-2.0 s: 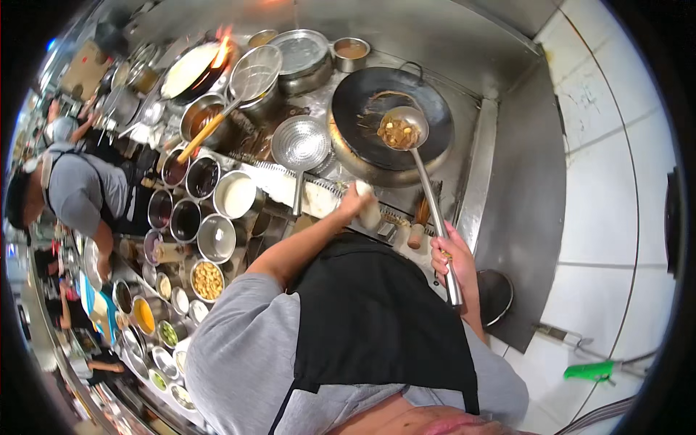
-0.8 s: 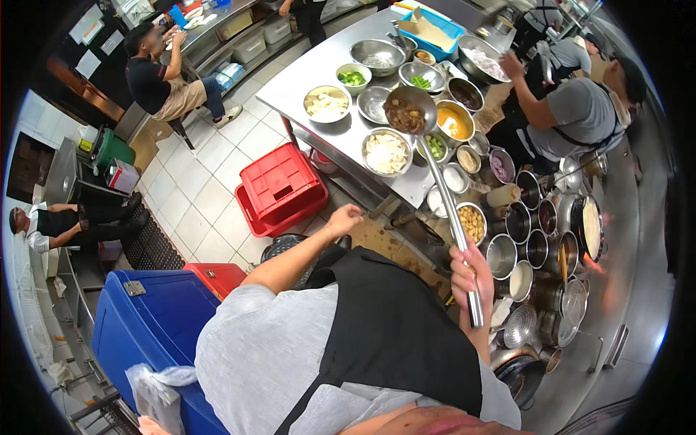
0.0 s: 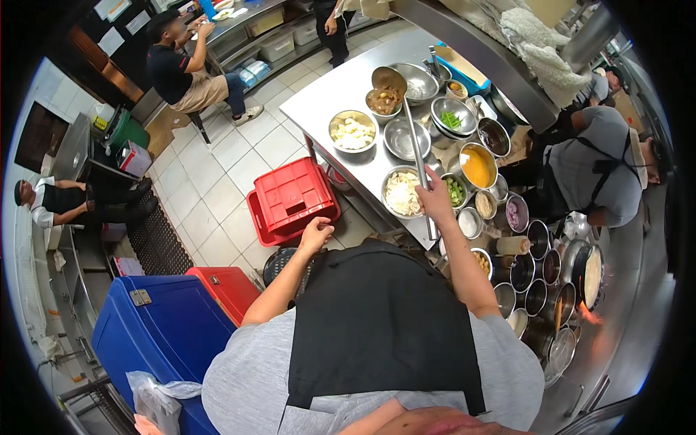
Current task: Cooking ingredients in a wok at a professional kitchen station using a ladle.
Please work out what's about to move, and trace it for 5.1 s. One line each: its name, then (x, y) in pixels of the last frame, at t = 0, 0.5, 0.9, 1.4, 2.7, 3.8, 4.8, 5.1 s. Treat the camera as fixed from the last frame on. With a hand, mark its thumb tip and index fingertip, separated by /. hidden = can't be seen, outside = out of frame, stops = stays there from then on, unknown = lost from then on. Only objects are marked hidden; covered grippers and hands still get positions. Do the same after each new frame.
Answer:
long steel ladle: (410, 122) (414, 110) (414, 119) (467, 189) (538, 401) outside (483, 426) (492, 417)
left hand: (333, 228)/(330, 221) (339, 225)/(336, 217) (342, 231)/(340, 221) (380, 253)/(383, 247) (472, 371)/(477, 367) (464, 394)/(466, 392) (463, 338)/(466, 332) (439, 223)/(435, 223)
right hand: (417, 189)/(425, 168) (429, 195)/(434, 172) (416, 203)/(425, 182) (460, 272)/(456, 253) (523, 404)/(525, 404) outside (487, 408)/(486, 409) (495, 395)/(500, 398)

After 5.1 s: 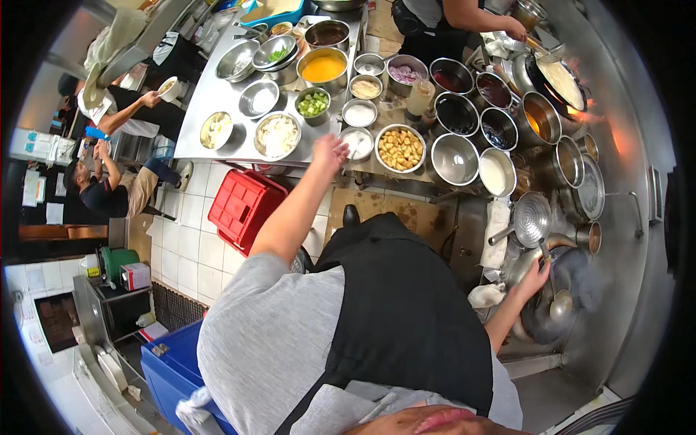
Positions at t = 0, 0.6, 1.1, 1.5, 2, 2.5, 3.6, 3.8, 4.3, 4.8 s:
long steel ladle: (554, 285) (559, 277) (559, 277) (559, 277) (561, 299) (550, 316) (598, 216) (600, 226) (581, 324) (601, 266)
steel cup of chopped green vegetables: (313, 104) (362, 103) (392, 109) stops
left hand: (336, 135)/(338, 138) (355, 115)/(351, 115) (380, 111)/(376, 107) (389, 128)/(389, 123) (483, 242)/(484, 238) (520, 303)/(531, 302) (506, 238)/(511, 232) (509, 242)/(514, 236) (511, 282)/(516, 280) (510, 271)/(515, 269)
right hand: (534, 259)/(545, 259) (448, 218)/(463, 205) (452, 266)/(470, 256) (516, 248)/(513, 243) (550, 280)/(548, 272) (505, 336)/(514, 336) (591, 227)/(588, 229) (598, 242)/(593, 242) (557, 342)/(558, 342) (579, 283)/(585, 280)

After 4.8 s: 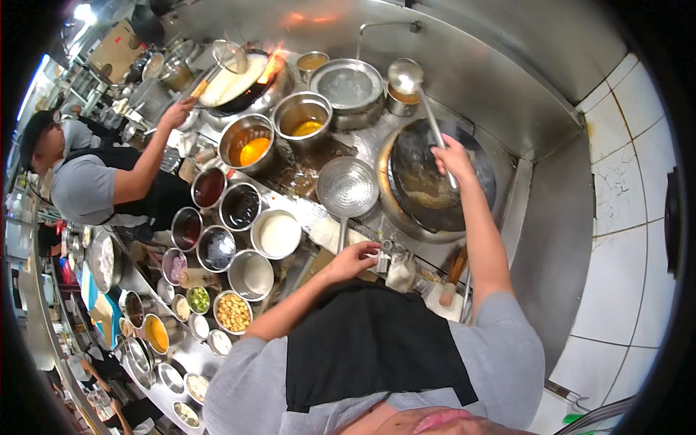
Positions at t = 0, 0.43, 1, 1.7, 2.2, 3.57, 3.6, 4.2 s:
long steel ladle: (426, 109) (370, 103) (479, 173) (446, 210) (434, 197) (425, 205) (424, 205) (504, 234)
bamboo wok brush: (454, 277) (454, 277) (454, 277) (454, 277) (480, 249) (461, 190) (462, 187) (475, 254)
left hand: (375, 261)/(380, 246) (338, 260)/(339, 248) (395, 252)/(399, 242) (406, 234)/(412, 242) (375, 234)/(372, 222) (341, 241)/(349, 254) (341, 242)/(352, 256) (445, 255)/(436, 254)
right hand: (434, 152)/(437, 136) (383, 108)/(385, 115) (473, 213)/(475, 207) (444, 254)/(441, 244) (472, 258)/(481, 247) (467, 198)/(467, 189) (469, 198)/(470, 189) (471, 275)/(474, 268)

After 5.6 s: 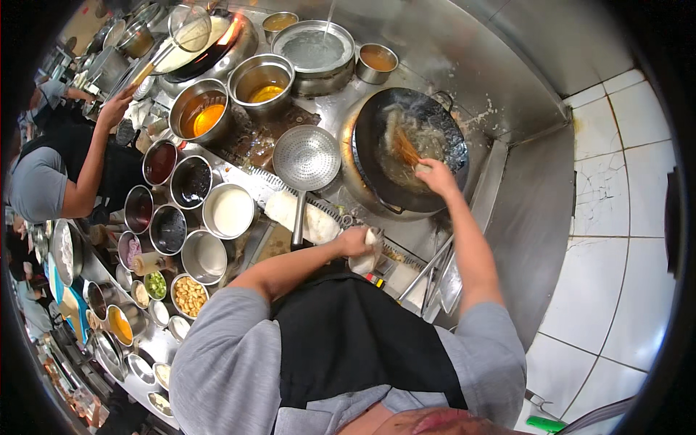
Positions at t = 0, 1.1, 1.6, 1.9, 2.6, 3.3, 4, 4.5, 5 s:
long steel ladle: (433, 261) (433, 261) (433, 261) (433, 261) (433, 261) (433, 261) (433, 261) (433, 261) (455, 271)
black wok: (412, 150) (413, 148) (414, 149) (413, 148) (399, 146) (441, 158) (406, 159) (415, 150) (416, 149)
bunched white cloth: (367, 252) (382, 211) (383, 211) (380, 209) (353, 201) (389, 156) (342, 207) (378, 224) (366, 255)
bamboo wok brush: (409, 152) (451, 151) (428, 130) (439, 135) (390, 166) (471, 237) (462, 242) (424, 261) (425, 263)
left hand: (369, 251)/(367, 231) (383, 197)/(374, 189) (387, 197)/(377, 188) (385, 197)/(374, 189) (353, 187)/(350, 181) (386, 171)/(384, 147) (349, 194)/(343, 179) (386, 209)/(373, 203) (369, 253)/(366, 229)
right hand: (418, 174)/(421, 163) (453, 167)/(455, 162) (424, 146)/(429, 140) (435, 145)/(438, 137) (400, 177)/(401, 167) (472, 245)/(467, 240) (444, 254)/(447, 248) (405, 278)/(414, 269) (411, 284)/(410, 285)

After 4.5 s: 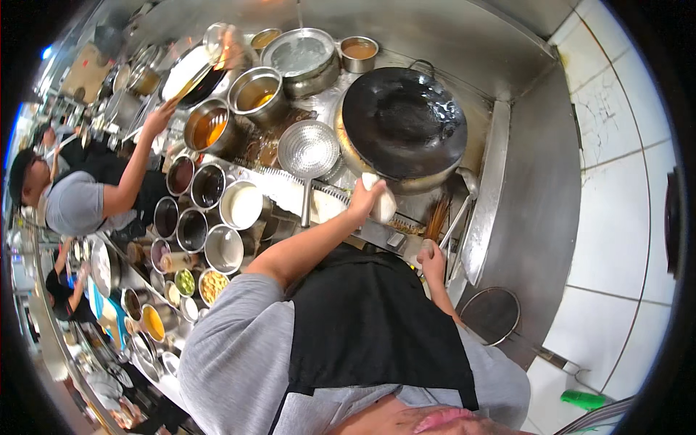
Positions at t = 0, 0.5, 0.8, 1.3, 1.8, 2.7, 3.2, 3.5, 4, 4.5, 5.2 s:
long steel ladle: (460, 214) (456, 221) (459, 202) (332, 58) (315, 63) (426, 183) (414, 160) (405, 165) (440, 188) (455, 227) (438, 221)
bunched white cloth: (381, 200) (377, 233) stops
left hand: (384, 183)/(374, 181) (378, 230)/(372, 207) (353, 231)/(351, 218) (324, 214)/(322, 203) (313, 221)/(311, 212) (394, 200)/(397, 171) (327, 245)/(316, 230) (330, 251)/(322, 236) (318, 276)/(315, 261) (354, 250)/(353, 236) (378, 239)/(373, 213)
right hand: (423, 252)/(433, 242) (436, 261)/(437, 263) (444, 246)/(458, 241) (362, 95)/(365, 92) (355, 60)/(346, 66) (452, 209)/(458, 191) (414, 170)/(417, 163) (430, 179)/(434, 171) (440, 233)/(456, 215) (448, 265)/(462, 251) (427, 252)/(448, 231)

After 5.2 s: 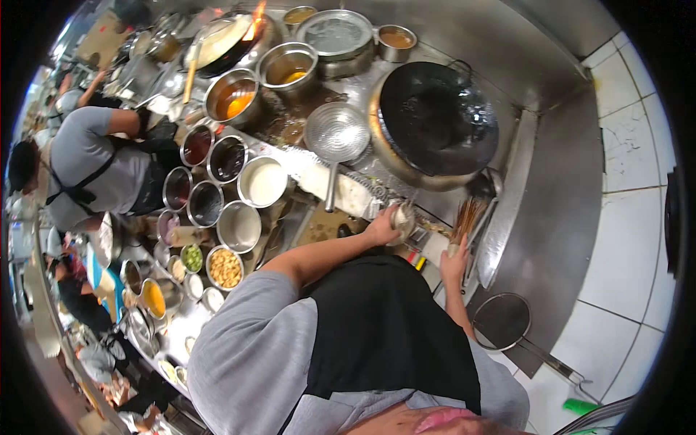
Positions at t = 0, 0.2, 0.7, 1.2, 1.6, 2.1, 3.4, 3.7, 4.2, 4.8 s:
black wok: (438, 120) (438, 120) (438, 120) (438, 120) (438, 121) (441, 119) (441, 120) (438, 120) (431, 124) (481, 140)
bunched white cloth: (400, 222) (406, 222) (412, 231) (407, 209) (429, 183) (418, 180) (421, 177) (419, 176) (398, 176) (429, 157)
bamboo wok brush: (462, 228) (455, 242) (450, 116) (445, 100) (452, 109) (448, 99) (450, 98) (428, 130) (432, 166) (499, 176)
left hand: (399, 232)/(397, 205) (406, 237)/(404, 210) (414, 229)/(414, 215) (412, 190)/(419, 198) (428, 160)/(419, 168) (418, 166)/(411, 160) (422, 165)/(410, 161) (418, 164)/(404, 160) (398, 164)/(387, 161) (425, 180)/(428, 148)
right hand: (445, 252)/(468, 234) (443, 266)/(462, 251) (459, 126)/(464, 121) (445, 116)/(449, 108) (455, 121)/(459, 119) (448, 117)/(451, 111) (447, 112)/(451, 107) (441, 143)/(443, 134) (453, 180)/(452, 170) (502, 178)/(505, 174)

